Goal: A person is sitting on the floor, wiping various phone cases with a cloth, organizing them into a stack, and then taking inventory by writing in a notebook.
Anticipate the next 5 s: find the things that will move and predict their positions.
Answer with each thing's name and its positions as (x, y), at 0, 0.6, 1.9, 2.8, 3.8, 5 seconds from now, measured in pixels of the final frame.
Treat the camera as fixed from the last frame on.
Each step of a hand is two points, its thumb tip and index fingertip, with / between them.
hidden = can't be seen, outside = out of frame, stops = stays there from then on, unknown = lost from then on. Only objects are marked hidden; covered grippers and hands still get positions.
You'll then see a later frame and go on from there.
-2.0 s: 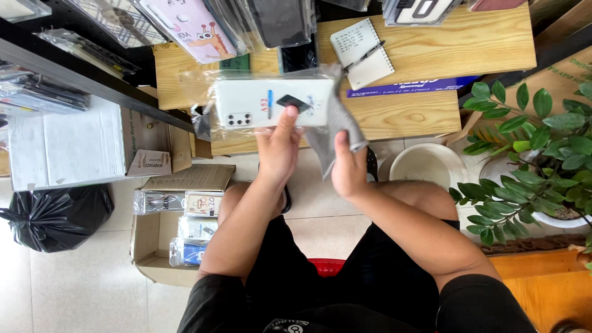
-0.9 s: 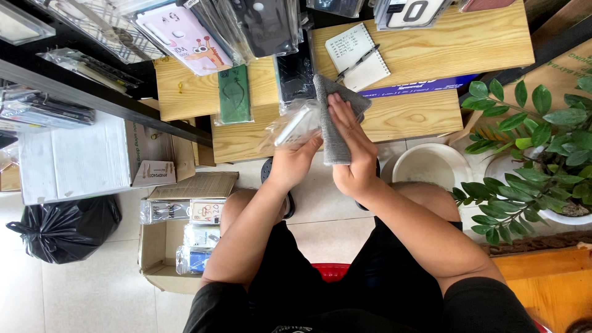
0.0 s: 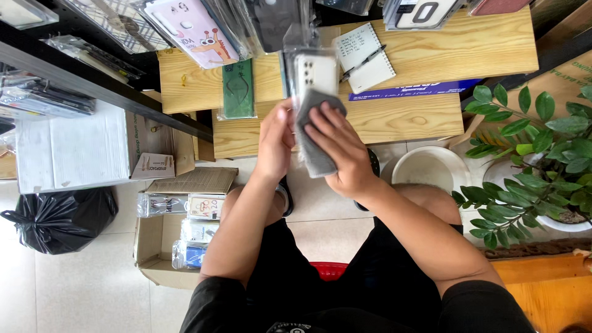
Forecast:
clear phone case with white insert in plastic bag: (314, 100) (323, 91) (329, 102) (342, 126) hidden hidden
gray cleaning cloth: (317, 130) (335, 124) (390, 94) (378, 93) (326, 120) (324, 116)
left hand: (282, 108)/(303, 98) (319, 129)/(317, 97) (311, 129)/(312, 98) (296, 152)/(326, 99) (329, 139)/(332, 126) (320, 150)/(306, 93)
right hand: (315, 144)/(304, 128) (337, 139)/(327, 113) (397, 86)/(396, 60) (374, 107)/(374, 69) (323, 136)/(303, 118) (309, 145)/(298, 114)

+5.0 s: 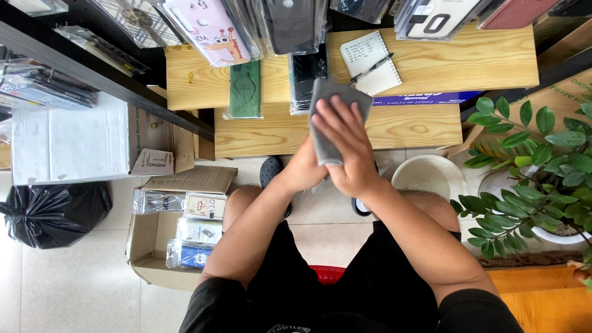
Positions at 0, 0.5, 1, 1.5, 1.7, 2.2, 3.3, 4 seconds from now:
clear phone case with white insert in plastic bag: hidden (329, 150) (317, 130) (311, 119) (300, 111) (320, 103) (317, 112) (300, 113)
gray cleaning cloth: (337, 118) (354, 106) (359, 128) (393, 108) (342, 143) (320, 136) (324, 127) (369, 112)
left hand: (327, 152)/(318, 95) (333, 143)/(312, 85) (311, 113)/(288, 104) (308, 102)/(331, 100) (281, 110)/(300, 106) (286, 114)/(320, 105) (287, 117)/(320, 108) (288, 115)/(280, 89)
right hand: (320, 147)/(311, 115) (357, 109)/(351, 117) (376, 99)/(362, 97) (429, 104)/(420, 85) (345, 174)/(326, 139) (310, 156)/(293, 134) (309, 154)/(296, 124) (375, 125)/(367, 124)

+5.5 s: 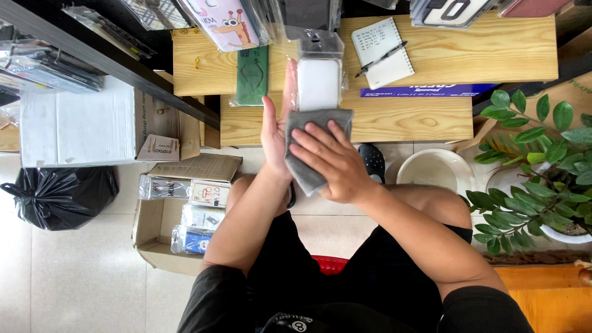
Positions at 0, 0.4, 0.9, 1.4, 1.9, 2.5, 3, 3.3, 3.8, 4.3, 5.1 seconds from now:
clear phone case with white insert in plastic bag: (317, 97) (332, 117) (337, 119) (342, 121) (347, 123) (337, 149) (331, 145) (332, 147) (336, 149) (330, 138) (331, 122)
gray cleaning cloth: (314, 146) (347, 108) (350, 110) (341, 114) (374, 105) (352, 105) (371, 106) (368, 102) (376, 103) (399, 78) (374, 101)
left hand: (259, 92)/(292, 62) (304, 118)/(326, 89) (342, 133)/(352, 115) (336, 136)/(346, 121) (338, 125)/(350, 100) (340, 136)/(348, 108) (327, 128)/(329, 96) (326, 125)/(325, 93) (332, 125)/(332, 100) (326, 117)/(333, 107) (307, 91)/(313, 90)
right hand: (319, 195)/(290, 146) (337, 132)/(325, 100) (342, 130)/(331, 104) (324, 132)/(313, 112) (389, 88)/(375, 85) (352, 107)/(341, 85) (397, 76)/(380, 81) (360, 99)/(364, 97) (363, 91)/(369, 83) (377, 90)/(370, 100) (391, 89)/(383, 104)

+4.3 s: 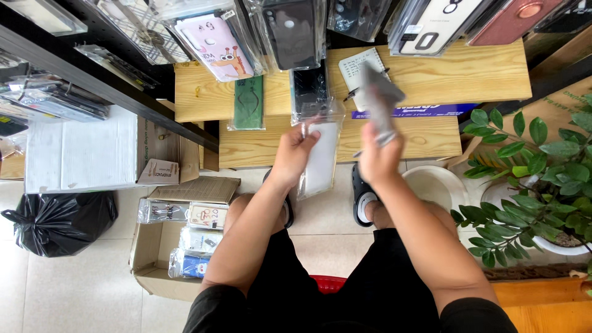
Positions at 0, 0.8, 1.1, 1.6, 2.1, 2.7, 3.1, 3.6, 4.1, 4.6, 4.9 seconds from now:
clear phone case with white insert in plastic bag: (320, 155) (319, 140) (309, 133) (305, 103) (294, 126) (310, 98) (311, 78) stops
gray cleaning cloth: (378, 100) (360, 121) (347, 139) (331, 133) (372, 113) (378, 113) (381, 115) (377, 116) (370, 118) (369, 118) (375, 117)
green phone case in plastic bag: (248, 102) (248, 102) (248, 102) (248, 102) (248, 102) (248, 102) (248, 102) (248, 102) (249, 105) (282, 141) (322, 106)
left hand: (317, 137)/(323, 128) (296, 113)/(303, 113) (285, 109)/(291, 102) (319, 134)/(305, 107) (282, 134)/(288, 112) (302, 96)/(296, 90) (295, 78)/(296, 69) (283, 92)/(278, 77) (247, 122)/(242, 123) (288, 174)/(280, 150) (319, 141)/(313, 119)
right hand: (360, 111)/(354, 120) (375, 110)/(369, 124) (326, 139)/(324, 141) (333, 145)/(322, 130) (389, 102)/(386, 102) (394, 100)/(393, 103) (395, 100)/(395, 104) (391, 94)/(389, 102) (384, 93)/(380, 100) (385, 93)/(380, 100) (390, 96)/(384, 102)

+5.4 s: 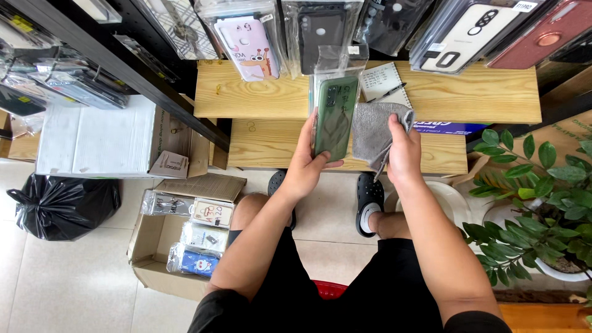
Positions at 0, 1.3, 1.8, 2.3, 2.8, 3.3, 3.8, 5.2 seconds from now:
gray cleaning cloth: (377, 131) (327, 151) (328, 162) (358, 133) (331, 140) (313, 157) (355, 149) (336, 143)
green phone case in plastic bag: (334, 117) (326, 122) (331, 127) (351, 172) (327, 148) (307, 127) (290, 129) (319, 147)
left hand: (326, 154)/(314, 110) (288, 131)/(311, 114) (317, 137)/(333, 119) (355, 176)/(360, 144) (297, 137)/(338, 144) (288, 132)/(305, 120) (271, 129)/(271, 111) (311, 145)/(314, 124)
right hand: (394, 115)/(388, 120) (306, 193)/(303, 162) (310, 190)/(311, 151) (366, 128)/(365, 92) (312, 163)/(316, 128) (301, 189)/(290, 173) (374, 143)/(369, 128) (340, 169)/(338, 138)

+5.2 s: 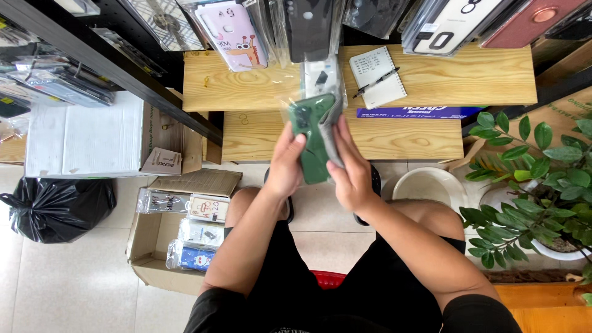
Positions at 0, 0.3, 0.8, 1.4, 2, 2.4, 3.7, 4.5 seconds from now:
gray cleaning cloth: (330, 131) (351, 115) (327, 146) (330, 159) (308, 150) (338, 126) (317, 163) (364, 129)
green phone case in plastic bag: (313, 137) (330, 147) (267, 113) (291, 116) (291, 111) hidden (320, 128) (337, 170)
left hand: (305, 135)/(307, 113) (319, 139)/(321, 119) (243, 113)/(256, 98) (272, 119)/(272, 97) (272, 118)/(291, 102) (314, 150)/(334, 133) (289, 144)/(311, 140) (340, 181)/(343, 136)
right hand: (335, 159)/(332, 127) (350, 130)/(351, 102) (344, 141)/(336, 136) (326, 139)/(328, 136) (296, 185)/(288, 163) (325, 156)/(325, 123) (314, 208)/(291, 189) (378, 138)/(370, 113)

